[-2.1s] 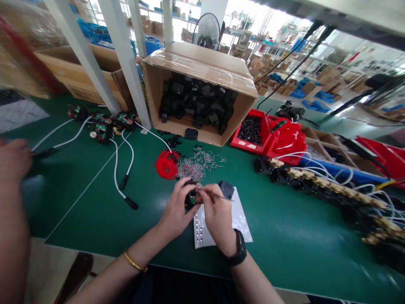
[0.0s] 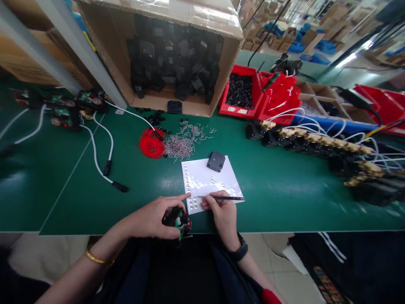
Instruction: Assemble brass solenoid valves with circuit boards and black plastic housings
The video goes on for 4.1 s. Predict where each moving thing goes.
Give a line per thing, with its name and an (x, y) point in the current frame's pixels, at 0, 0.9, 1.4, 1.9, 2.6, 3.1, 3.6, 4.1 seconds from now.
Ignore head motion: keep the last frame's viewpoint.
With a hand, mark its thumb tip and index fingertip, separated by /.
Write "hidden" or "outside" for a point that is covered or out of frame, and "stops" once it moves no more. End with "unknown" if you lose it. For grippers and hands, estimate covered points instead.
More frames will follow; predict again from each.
brass valve with black housing, circuit board and white cable: (177, 221) (175, 220) (161, 184) (173, 180) (173, 178) stops
black tweezers: (221, 198) (220, 198) (221, 199) (205, 177) (204, 179) (204, 178) (204, 173) (202, 173)
left hand: (177, 233)/(188, 218) (173, 231)/(184, 217) (162, 201)/(160, 171) (177, 195)/(167, 170) (177, 192)/(166, 167) stops
right hand: (207, 194)/(209, 196) (205, 195)/(206, 201) (206, 195)/(208, 199) (199, 176)/(202, 178) (189, 174)/(193, 177) (188, 175)/(191, 176) (188, 172)/(192, 173) (186, 171)/(190, 173)

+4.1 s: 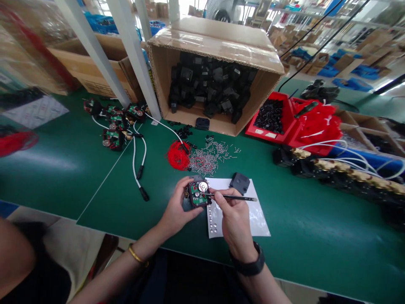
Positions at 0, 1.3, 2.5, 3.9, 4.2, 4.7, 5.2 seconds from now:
brass valve with black housing, circuit board and white cable: (199, 193) (200, 194) (200, 194) (199, 193) (200, 198) (202, 202) (203, 197)
black tweezers: (233, 197) (232, 185) (232, 182) (276, 193) (271, 187) hidden hidden
black square plastic cover: (239, 183) (239, 183) (239, 183) (239, 183) (239, 183) (242, 184) (237, 201)
left hand: (202, 208)/(193, 180) (204, 209)/(192, 182) (204, 209)/(195, 188) (201, 208)/(196, 188) (202, 213)/(192, 187) (205, 214)/(197, 185) (207, 208)/(200, 185)
right hand: (216, 192)/(219, 194) (217, 185)/(221, 187) (214, 185)/(219, 186) (273, 188)/(261, 185) (264, 186)/(260, 188) (237, 186)/(242, 178) (244, 193)/(230, 183)

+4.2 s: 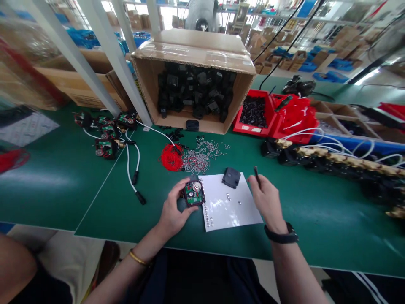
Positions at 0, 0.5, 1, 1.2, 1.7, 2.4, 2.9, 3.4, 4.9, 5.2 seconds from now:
brass valve with black housing, circuit board and white cable: (193, 193) (196, 198) (196, 193) (195, 190) (200, 192) (190, 189) (187, 193) (225, 189) (217, 196) (216, 197)
black tweezers: (257, 177) hidden hidden hidden (224, 177) (209, 182) (206, 187) hidden (238, 178) (237, 182)
black square plastic cover: (231, 177) (235, 180) (228, 194) (221, 188) (214, 185) (194, 186) (188, 192) (230, 195) (216, 203) (216, 204)
left hand: (196, 208)/(185, 184) (199, 208)/(189, 182) (200, 202)/(191, 181) (202, 198)/(192, 178) (206, 200)/(197, 179) (199, 198)/(190, 176) (184, 178)/(190, 177) (138, 186)/(150, 186) (179, 159)/(183, 162) (188, 189)/(187, 184)
right hand: (250, 176)/(248, 179) (228, 180)/(233, 172) (231, 184)/(219, 177) (226, 183)/(218, 176) (221, 181)/(215, 175) (196, 193)/(198, 180) (186, 197)/(193, 189) (231, 201)/(229, 184) (229, 183)/(227, 184) (227, 187)/(224, 185)

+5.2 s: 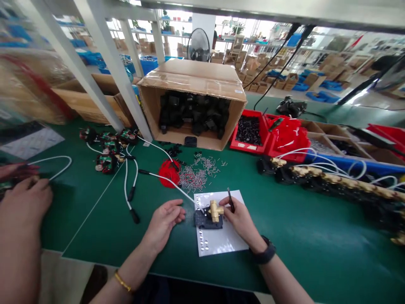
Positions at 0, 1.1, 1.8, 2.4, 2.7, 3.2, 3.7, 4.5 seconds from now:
brass valve with black housing, circuit board and white cable: (209, 217) (211, 222) (211, 221) (214, 223) (215, 225) (215, 225) (215, 225) (212, 223)
black tweezers: (231, 202) (231, 217) (240, 217) (245, 224) (248, 227) (252, 233) (235, 255) (233, 252)
black square plastic cover: (209, 225) (209, 231) (210, 230) (214, 231) (214, 235) (214, 235) (214, 235) (210, 231)
left hand: (181, 208)/(181, 203) (201, 213)/(202, 211) (202, 209)/(203, 211) (201, 219)/(209, 220) (182, 176)/(185, 175) (196, 158)/(196, 159) (189, 235)/(191, 235) (203, 233)/(202, 235)
right hand: (221, 206)/(219, 204) (225, 219)/(219, 213) (227, 219)/(223, 203) (215, 175)/(215, 175) (211, 173)/(212, 173) (234, 230)/(234, 230) (228, 246)/(223, 246) (227, 243)/(221, 241)

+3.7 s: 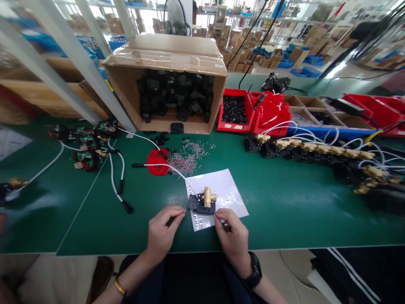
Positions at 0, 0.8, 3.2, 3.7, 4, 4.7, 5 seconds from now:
black tweezers: (225, 225) (224, 223) hidden (195, 200) (197, 197) (201, 192) (195, 185)
brass valve with black housing, circuit board and white cable: (87, 160) (87, 160) (107, 199) (173, 203) (176, 205) (178, 208) (179, 208)
left hand: (182, 215)/(184, 215) (195, 211)/(195, 213) (108, 218)/(102, 183) (182, 218)/(165, 187) (184, 217)/(173, 190) (183, 221)/(173, 199) (183, 220)/(175, 199)
right hand: (219, 219)/(215, 219) (218, 217)/(213, 215) (199, 192)/(193, 189) (180, 203)/(183, 203) unknown

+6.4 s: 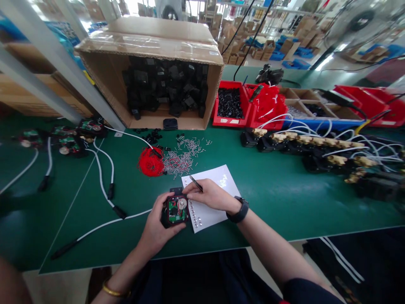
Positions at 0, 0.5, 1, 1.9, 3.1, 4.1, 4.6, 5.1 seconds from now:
black tweezers: (196, 184) (200, 196) (198, 190) (185, 188) (183, 188) (187, 188) (184, 190) (186, 187)
left hand: (183, 221)/(172, 194) (181, 221)/(169, 197) (182, 221)/(177, 198) (181, 221)/(185, 195) (182, 221)/(176, 189) (183, 220)/(178, 195) stops
right hand: (187, 196)/(183, 195) (191, 212)/(182, 193) (190, 198)/(183, 194) (188, 193)/(192, 198) (189, 195)/(187, 196) (188, 195)/(181, 198) (187, 195)/(185, 199) (187, 194)/(181, 198)

